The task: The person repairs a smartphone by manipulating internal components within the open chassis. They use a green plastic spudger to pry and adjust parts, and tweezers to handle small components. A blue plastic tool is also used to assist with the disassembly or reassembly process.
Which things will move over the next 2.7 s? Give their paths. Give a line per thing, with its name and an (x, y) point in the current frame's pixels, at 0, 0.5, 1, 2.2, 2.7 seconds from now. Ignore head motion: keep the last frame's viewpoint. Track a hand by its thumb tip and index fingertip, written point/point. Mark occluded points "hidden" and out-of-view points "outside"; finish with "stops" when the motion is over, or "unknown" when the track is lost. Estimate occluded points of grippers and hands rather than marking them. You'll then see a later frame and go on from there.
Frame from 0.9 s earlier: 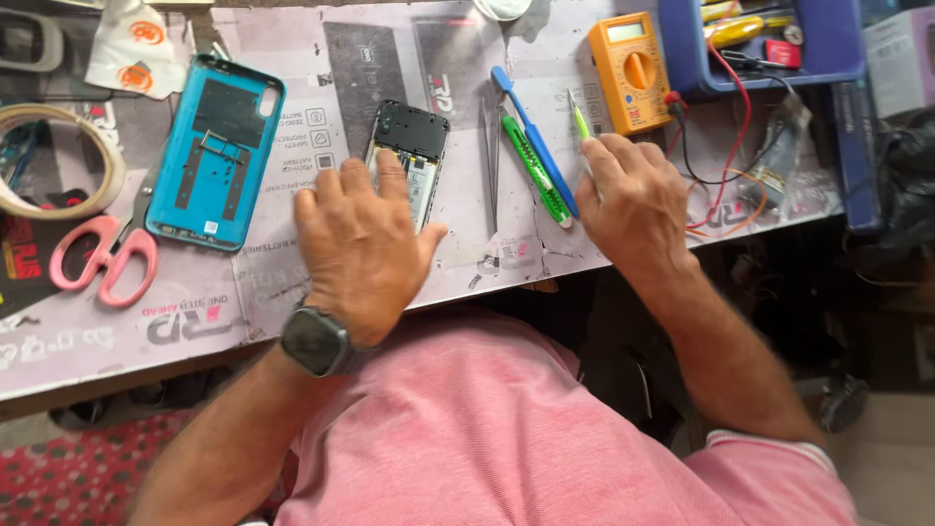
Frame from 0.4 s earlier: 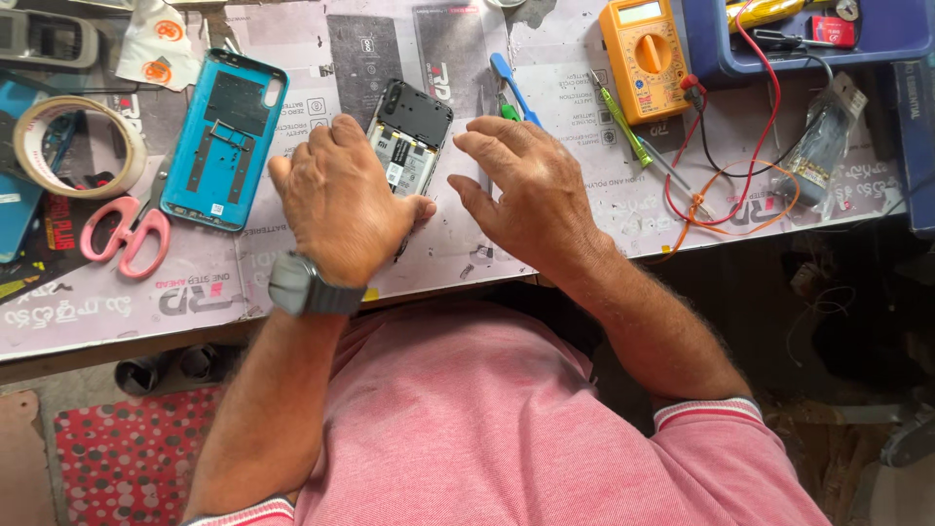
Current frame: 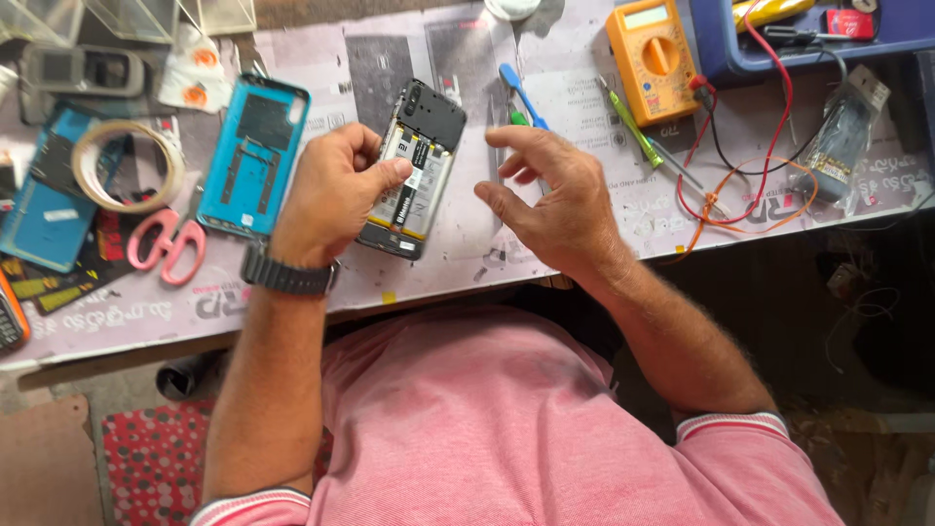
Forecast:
open smartphone with exposed battery: (412, 169) (431, 155) (419, 147) (410, 160) (449, 202)
left hand: (407, 166)/(394, 163) (402, 157)/(410, 144) (397, 163)/(399, 141) (389, 147)/(388, 128) (432, 184)/(434, 161)
right hand: (480, 187)/(493, 134) (463, 187)/(443, 167) (466, 201)/(446, 171) (455, 240)/(438, 195) (473, 156)/(465, 173)

